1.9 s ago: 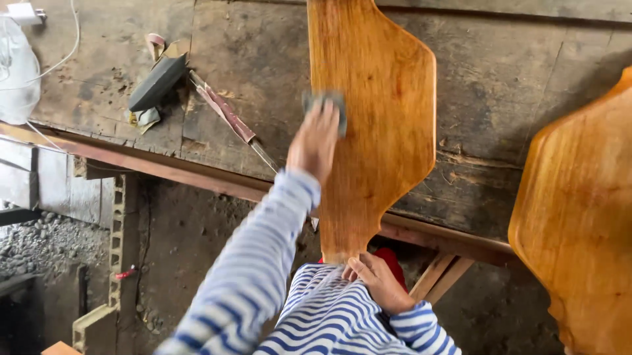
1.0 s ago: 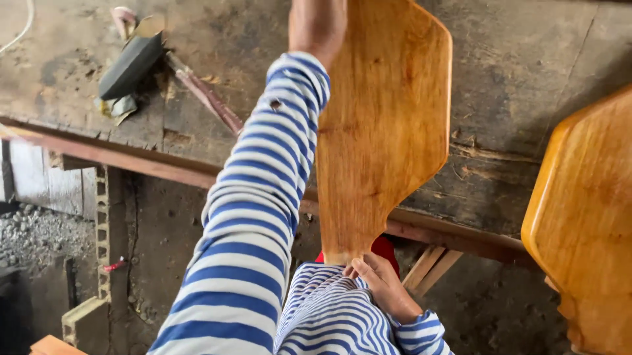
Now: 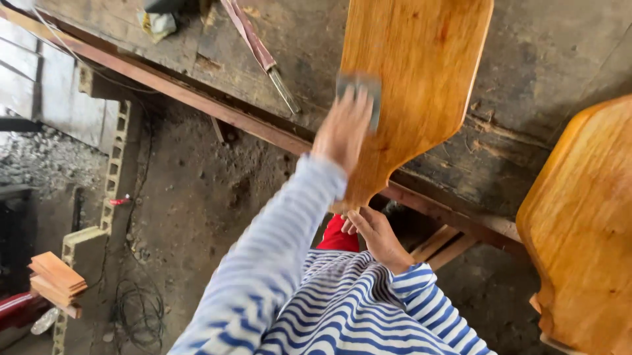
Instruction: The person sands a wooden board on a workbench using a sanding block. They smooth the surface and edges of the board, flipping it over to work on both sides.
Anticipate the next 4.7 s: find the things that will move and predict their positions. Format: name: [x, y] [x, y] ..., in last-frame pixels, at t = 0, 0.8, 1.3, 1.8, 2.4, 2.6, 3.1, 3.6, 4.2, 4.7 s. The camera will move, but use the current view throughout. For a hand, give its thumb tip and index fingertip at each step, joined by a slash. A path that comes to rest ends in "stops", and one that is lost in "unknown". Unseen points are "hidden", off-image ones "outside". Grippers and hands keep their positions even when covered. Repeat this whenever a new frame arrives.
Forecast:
shaped varnished wooden board: [407, 54] [410, 69] [403, 53] stops
small gray folded sandpaper: [358, 99] [371, 126] [379, 144] [412, 55] [366, 130] [363, 139] [359, 140] [354, 189] [348, 186] [366, 90]
left hand: [356, 133]/[366, 106] [380, 24]/outside [374, 159]/[387, 143] [404, 84]/[423, 59] [354, 131]/[359, 125] [351, 135]/[360, 133] [337, 134]/[347, 135] [374, 172]/[385, 165] [338, 198]/[316, 172] [345, 201]/[338, 194]
right hand: [346, 214]/[343, 230] [351, 214]/[339, 224] [352, 214]/[344, 229] [380, 223]/[369, 229] [412, 132]/[407, 141] [391, 136]/[401, 129] [414, 132]/[409, 126] [347, 180]/[344, 180] [341, 129]/[360, 157] [352, 18]/[372, 49]

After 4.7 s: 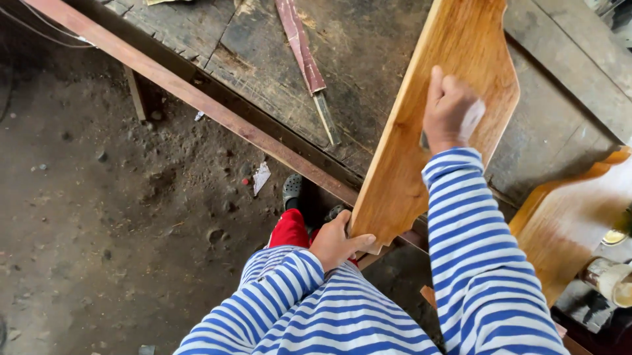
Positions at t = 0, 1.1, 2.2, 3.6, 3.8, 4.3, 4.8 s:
shaped varnished wooden board: [444, 110] [447, 108] [442, 90] [433, 92] [432, 95] [435, 99] [434, 107]
small gray folded sandpaper: [426, 141] hidden [459, 13] [454, 7] [432, 88] [435, 116] [434, 118]
left hand: [373, 237]/[356, 225] [370, 249]/[359, 221] [369, 239]/[365, 214] [374, 239]/[363, 222] [374, 244]/[366, 218] [374, 244]/[365, 222] [374, 245]/[367, 214]
right hand: [433, 71]/[442, 106] [364, 142]/[376, 176] outside outside [448, 9]/[450, 42] [438, 48]/[449, 79] [443, 44]/[449, 75]

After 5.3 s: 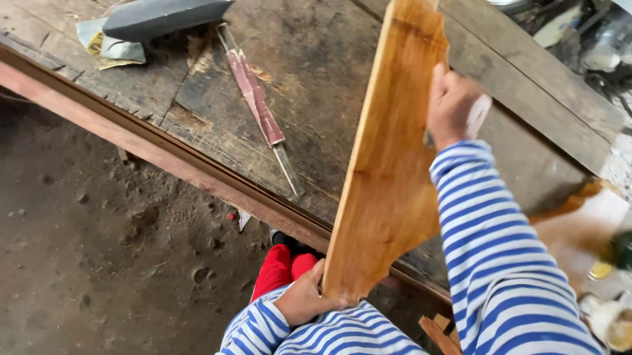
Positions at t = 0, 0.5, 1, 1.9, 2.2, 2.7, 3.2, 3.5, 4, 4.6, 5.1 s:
shaped varnished wooden board: [400, 148] [407, 141] [407, 140] [410, 127] [410, 133] [415, 141] [414, 141] [418, 139] [419, 144] [411, 149] [411, 149]
small gray folded sandpaper: [430, 139] [413, 213] [456, 112] [359, 275] [345, 281] [339, 262] [362, 196] [329, 276] [373, 164] [332, 251] [269, 229]
left hand: [348, 302]/[343, 267] [351, 297]/[349, 258] [348, 294]/[350, 259] [360, 304]/[347, 261] [365, 307]/[350, 271] [356, 307]/[338, 274] [353, 310]/[335, 282] [349, 304]/[335, 277] [348, 305]/[336, 269] [326, 259]/[333, 249] [250, 220]/[261, 212]
right hand: [441, 67]/[447, 100] [418, 149]/[426, 177] [477, 39]/[479, 75] [341, 218]/[360, 242] [326, 217]/[346, 242] [335, 196]/[346, 226] [371, 131]/[378, 165] [336, 208]/[342, 243] [387, 99]/[389, 131] [374, 215]/[351, 231] [359, 176]/[396, 144]

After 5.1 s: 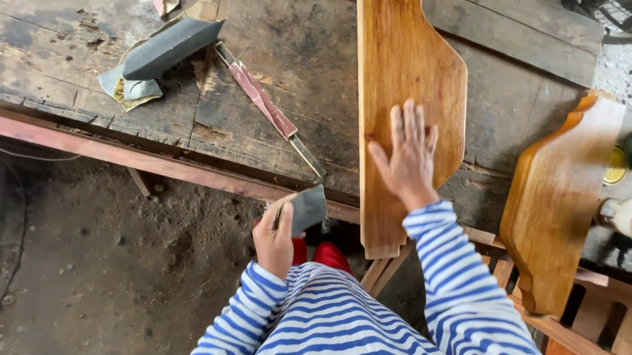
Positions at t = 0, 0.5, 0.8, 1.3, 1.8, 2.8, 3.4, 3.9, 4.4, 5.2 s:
shaped varnished wooden board: [409, 108] [409, 108] [409, 108] [409, 108] [405, 102] [397, 116] [397, 117] [396, 115] [403, 121] [402, 115]
small gray folded sandpaper: [306, 209] [289, 239] [303, 213] [395, 172] [407, 193] [406, 211] [394, 211] [387, 244] [396, 169] [402, 254]
left hand: [289, 205]/[295, 197] [277, 231]/[280, 234] [290, 208]/[290, 211] [387, 170]/[390, 159] [420, 163]/[418, 157] [412, 177]/[410, 179] [393, 177]/[398, 178] [392, 208]/[389, 209] [396, 138]/[401, 142] [409, 220]/[407, 222]
right hand: [371, 144]/[396, 107] [346, 34]/outside [333, 160]/[341, 123] [409, 254]/[413, 247] [374, 255]/[373, 248] [372, 259]/[374, 252] [373, 257]/[372, 250] [373, 257]/[371, 247] [380, 258]/[377, 251] [374, 260]/[375, 253]

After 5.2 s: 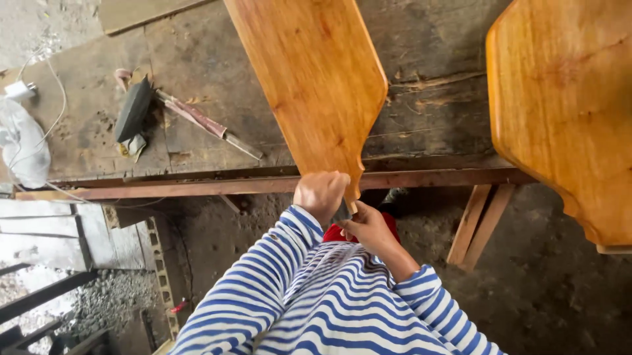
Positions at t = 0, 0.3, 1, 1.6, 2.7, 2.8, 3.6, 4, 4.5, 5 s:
shaped varnished wooden board: [314, 69] [320, 76] [314, 70] [313, 68] [312, 64] [312, 64] [310, 78] [306, 83] [298, 80] [288, 77]
small gray folded sandpaper: [343, 210] [303, 117] [310, 128] [298, 109] [340, 121] [336, 99] [305, 149] [325, 183] [349, 225] [292, 188]
left hand: [343, 173]/[339, 176] [288, 86]/[293, 86] [297, 99]/[299, 99] [281, 78]/[284, 77] [333, 85]/[338, 85] [324, 67]/[329, 65] [282, 118]/[285, 113] [337, 196]/[336, 188] [356, 241]/[360, 214] [285, 170]/[299, 177]
right hand: [336, 223]/[339, 216] [336, 222]/[340, 217] [337, 222]/[337, 215] [336, 219]/[339, 217] [337, 223]/[337, 218] [337, 222]/[336, 218] [346, 211]/[350, 210] [342, 214]/[340, 220] [354, 206]/[351, 215] [368, 193]/[351, 200]

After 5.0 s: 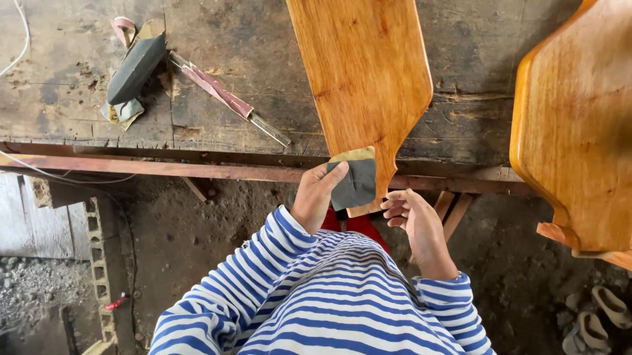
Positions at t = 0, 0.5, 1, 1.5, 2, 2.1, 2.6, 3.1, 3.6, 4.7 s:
shaped varnished wooden board: [365, 67] [365, 67] [365, 67] [373, 70] [387, 67] [402, 69] [454, 152] [465, 161] [467, 160] [424, 84]
small gray folded sandpaper: [354, 178] [371, 187] [336, 107] [357, 119] [386, 168] [398, 167] [392, 107] [490, 263] [466, 237] [388, 124]
left hand: [351, 159]/[361, 168] [368, 172]/[375, 181] [330, 120]/[334, 99] [341, 126]/[352, 103] [373, 180]/[385, 158] [386, 182]/[395, 158] [390, 119]/[389, 107] [486, 255]/[479, 256] [443, 239]/[461, 224] [374, 146]/[387, 127]
right hand: [409, 190]/[387, 196] [372, 185]/[375, 182] [402, 190]/[399, 190] [381, 194]/[383, 192] [390, 207]/[389, 199] [418, 213]/[415, 202] [496, 286]/[492, 280] [470, 287]/[470, 280] [457, 283]/[463, 275] [416, 228]/[427, 214]

